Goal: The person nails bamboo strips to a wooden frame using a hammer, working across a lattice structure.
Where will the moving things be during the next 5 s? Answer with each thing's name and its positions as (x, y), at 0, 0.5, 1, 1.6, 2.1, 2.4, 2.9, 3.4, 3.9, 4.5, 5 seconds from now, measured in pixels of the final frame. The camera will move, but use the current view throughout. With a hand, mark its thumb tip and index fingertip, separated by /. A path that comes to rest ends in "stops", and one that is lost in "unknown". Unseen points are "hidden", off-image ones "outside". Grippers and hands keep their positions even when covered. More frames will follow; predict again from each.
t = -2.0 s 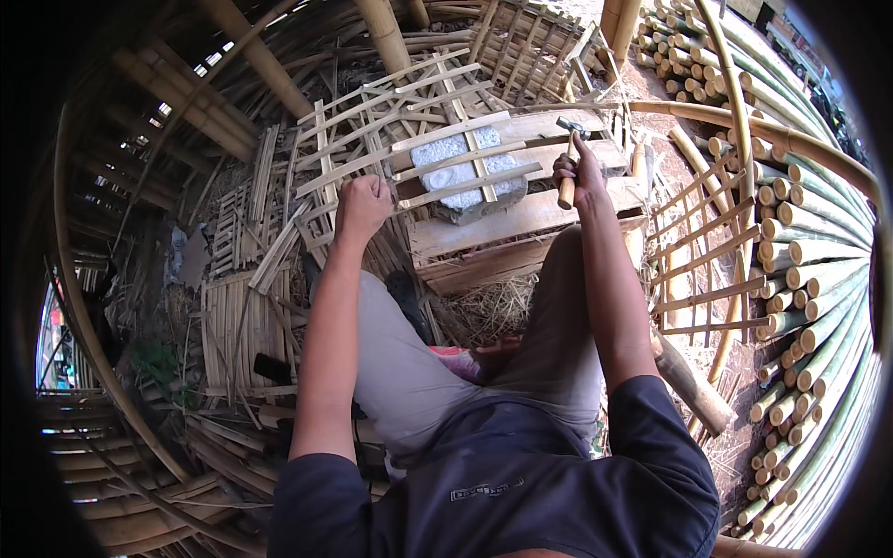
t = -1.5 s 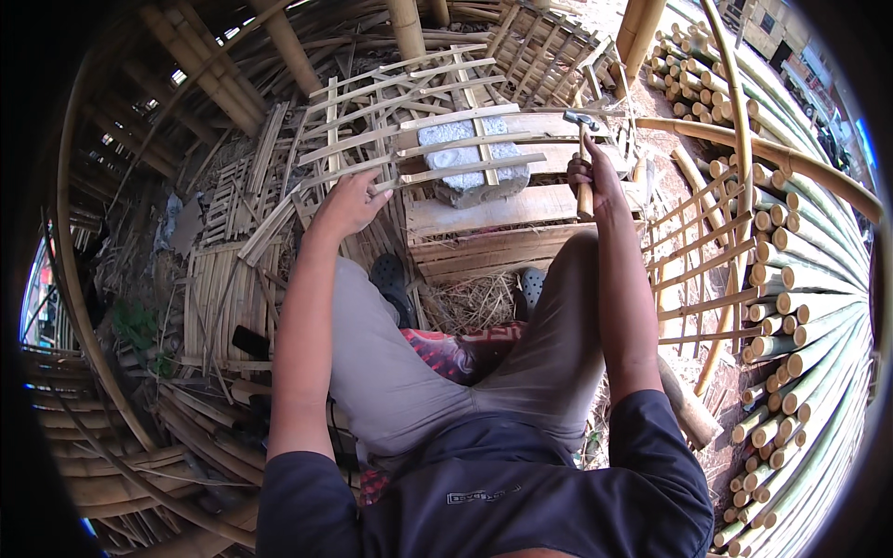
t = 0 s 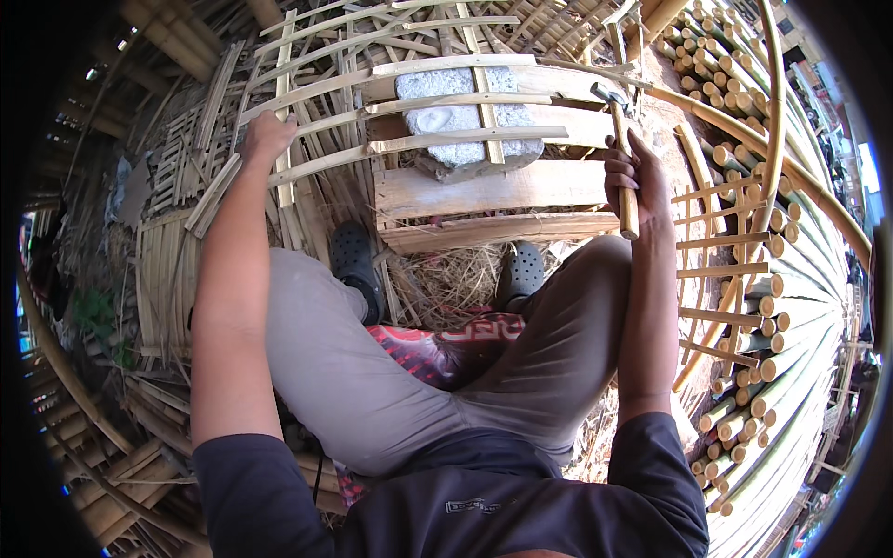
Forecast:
wooden-handled hammer: (624, 156) (622, 159) (623, 160) (591, 217) (581, 220) (581, 222) (575, 219) (574, 218) (573, 218) (580, 214) (580, 214)
left hand: (294, 117)/(274, 123) (289, 111)/(271, 124) (290, 114)/(271, 128) (289, 115)/(271, 134) (283, 115)/(262, 135) (285, 113)/(266, 134) (281, 117)/(264, 137) (280, 117)/(265, 133) (374, 107)/(350, 123) stops
right hand: (631, 130)/(615, 138) (627, 129)/(604, 136) (628, 130)/(611, 141) (594, 196)/(599, 212) (584, 199)/(586, 213) (582, 199)/(585, 214) (575, 197)/(579, 212) (573, 194)/(579, 211) (574, 196)/(576, 211) (580, 191)/(581, 203) (580, 189)/(586, 207)

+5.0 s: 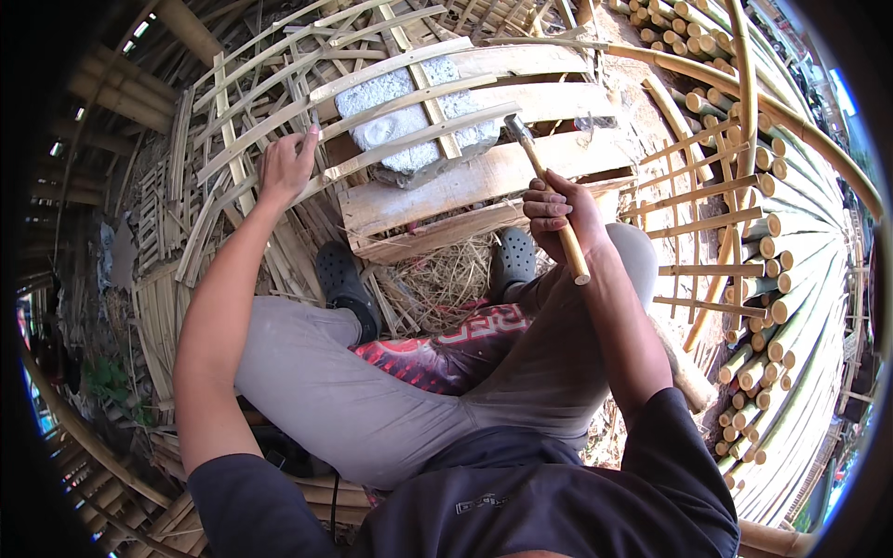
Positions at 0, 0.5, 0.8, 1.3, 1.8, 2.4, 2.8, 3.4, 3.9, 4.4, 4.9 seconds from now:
wooden-handled hammer: (550, 194) (553, 188) (558, 189) (561, 181) (543, 163) (537, 154) (538, 149) (541, 149) (534, 151) (543, 155) (543, 160)
right hand: (546, 168)/(554, 186) (551, 164)/(564, 186) (556, 162)/(572, 189) (556, 158)/(570, 177) (538, 137)/(549, 155) (528, 132)/(535, 144) (529, 127)/(542, 145) (537, 127)/(547, 143) (524, 127)/(530, 141) (537, 134)/(541, 149) (534, 141)/(536, 154)

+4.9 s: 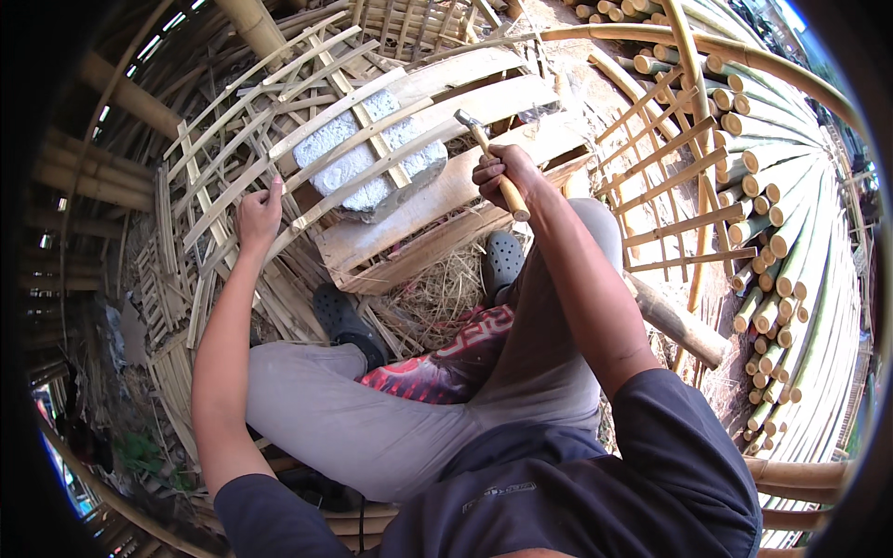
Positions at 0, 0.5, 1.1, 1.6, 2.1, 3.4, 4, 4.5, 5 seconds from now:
bamboo lattice panel: (268, 135) (267, 131) (267, 138) (269, 138) (268, 138) (268, 139) (209, 133) (156, 172) (151, 168)
wooden-handled hammer: (494, 162) (488, 157) (483, 164) (502, 226) (430, 272) (449, 250) (435, 247) (457, 188) (465, 158)
left hand: (281, 177)/(271, 210) (282, 175)/(271, 206) (278, 179)/(271, 204) (283, 176)/(271, 211) (285, 174)/(274, 207) (284, 175)/(270, 211) (201, 157)/(218, 181) (186, 203)/(187, 226) (192, 224)/(184, 250)
right hand: (482, 147)/(485, 158) (479, 141)/(480, 154) (491, 151)/(502, 168) (519, 209)/(518, 224) (446, 249)/(458, 272) (458, 238)/(461, 256) (460, 225)/(451, 242) (484, 159)/(489, 179) (474, 149)/(489, 154)

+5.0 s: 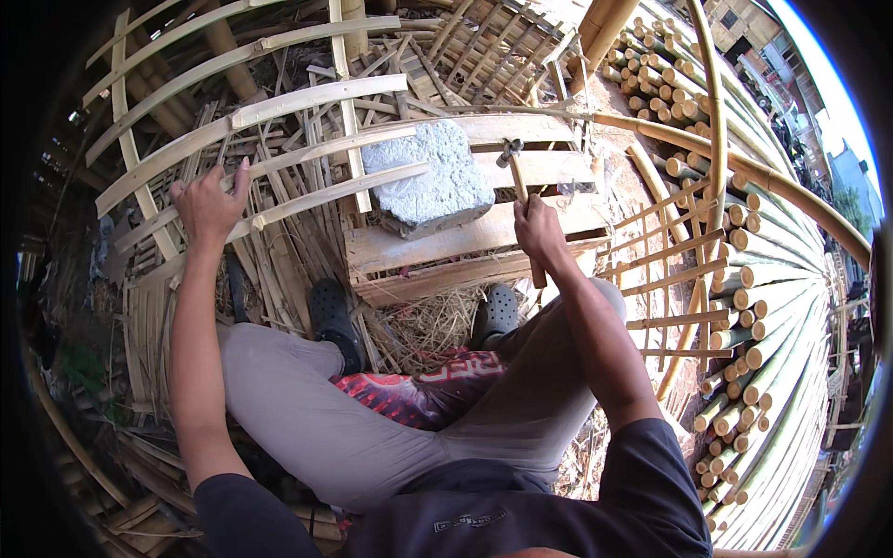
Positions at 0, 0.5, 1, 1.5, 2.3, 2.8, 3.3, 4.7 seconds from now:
bamboo lattice panel: (230, 91) (321, 70) (393, 114) (323, 113) (310, 147) (333, 193) (337, 199) (345, 194)
wooden-handled hammer: (525, 206) (515, 193) (506, 187) (499, 191) (512, 228) stops
left hand: (245, 163)/(224, 185) (281, 168)/(251, 177) (322, 256)/(275, 256) (249, 253)/(212, 253) (281, 249)/(252, 262) (296, 278)/(269, 288) (303, 286)/(275, 293) (309, 269)/(281, 281)
right hand: (516, 202)/(526, 211) (512, 203)/(517, 208) (510, 204)/(516, 204) (503, 211)/(506, 212) (521, 173)/(526, 178) (494, 153)/(489, 164) (467, 166)/(474, 190) (462, 189)/(462, 182)

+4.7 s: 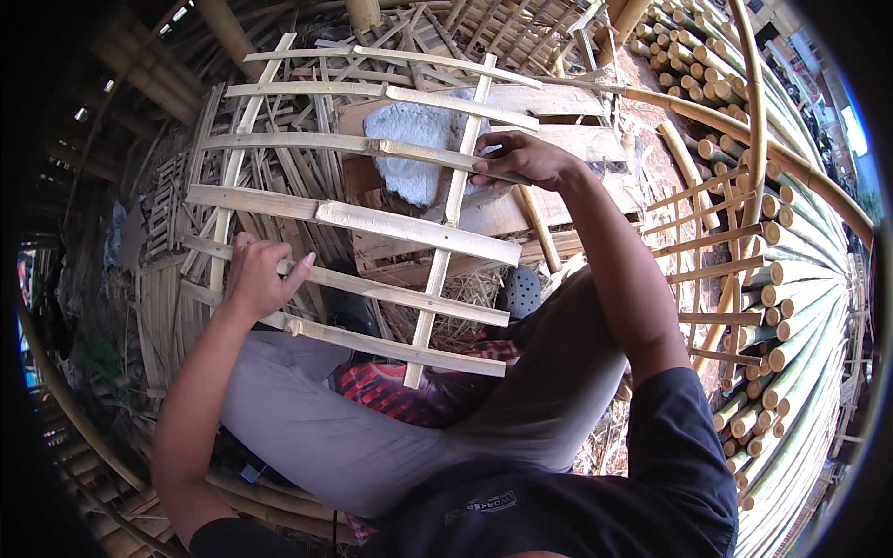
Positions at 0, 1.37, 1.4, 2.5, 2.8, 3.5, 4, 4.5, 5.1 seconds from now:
bamboo lattice panel: (345, 177) (363, 188) (363, 188) (360, 176) (361, 176) (360, 176) (359, 176) (360, 174) (364, 168)
left hand: (309, 259)/(280, 273) (337, 293)/(302, 278) (338, 294)/(302, 278) (352, 277)/(306, 264) (351, 278)/(306, 264) (353, 277)/(306, 264) (348, 278)/(305, 263) (354, 273)/(307, 261) (354, 264)/(307, 254)

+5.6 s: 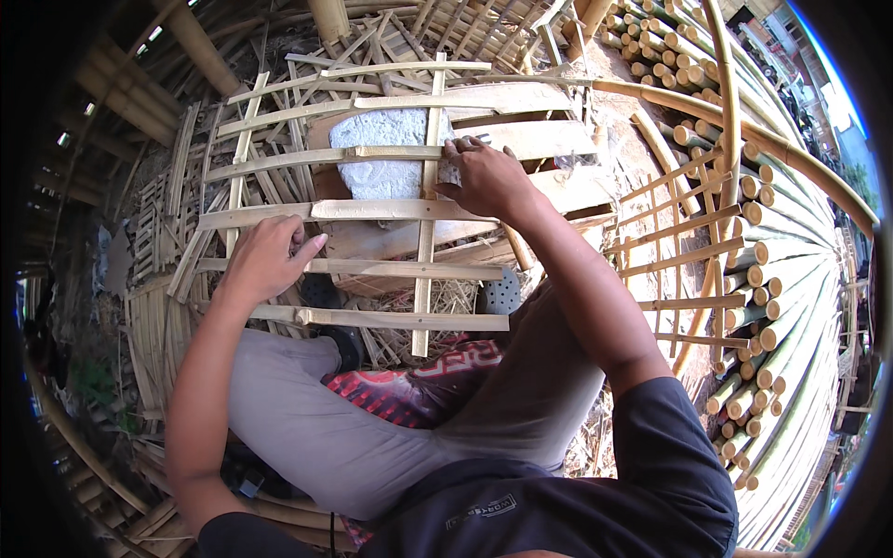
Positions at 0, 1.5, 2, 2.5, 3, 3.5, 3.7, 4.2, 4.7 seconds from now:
bamboo lattice panel: (331, 180) (329, 182) (329, 182) (335, 178) (334, 181) (360, 169) (364, 163) (371, 165) (378, 167)
left hand: (320, 239)/(294, 244) (443, 177)/(418, 134) (441, 179)/(417, 137) (443, 178)/(422, 136) (437, 179)/(415, 137) (428, 183)/(418, 136) (419, 184)/(416, 138) unknown
right hand: (438, 187)/(453, 145) (456, 184)/(453, 142) (453, 187)/(450, 143) (454, 183)/(455, 138) (670, 257)/(666, 254) (578, 292)/(582, 290) (564, 289)/(572, 284) (562, 282)/(569, 277) (561, 277)/(562, 276)

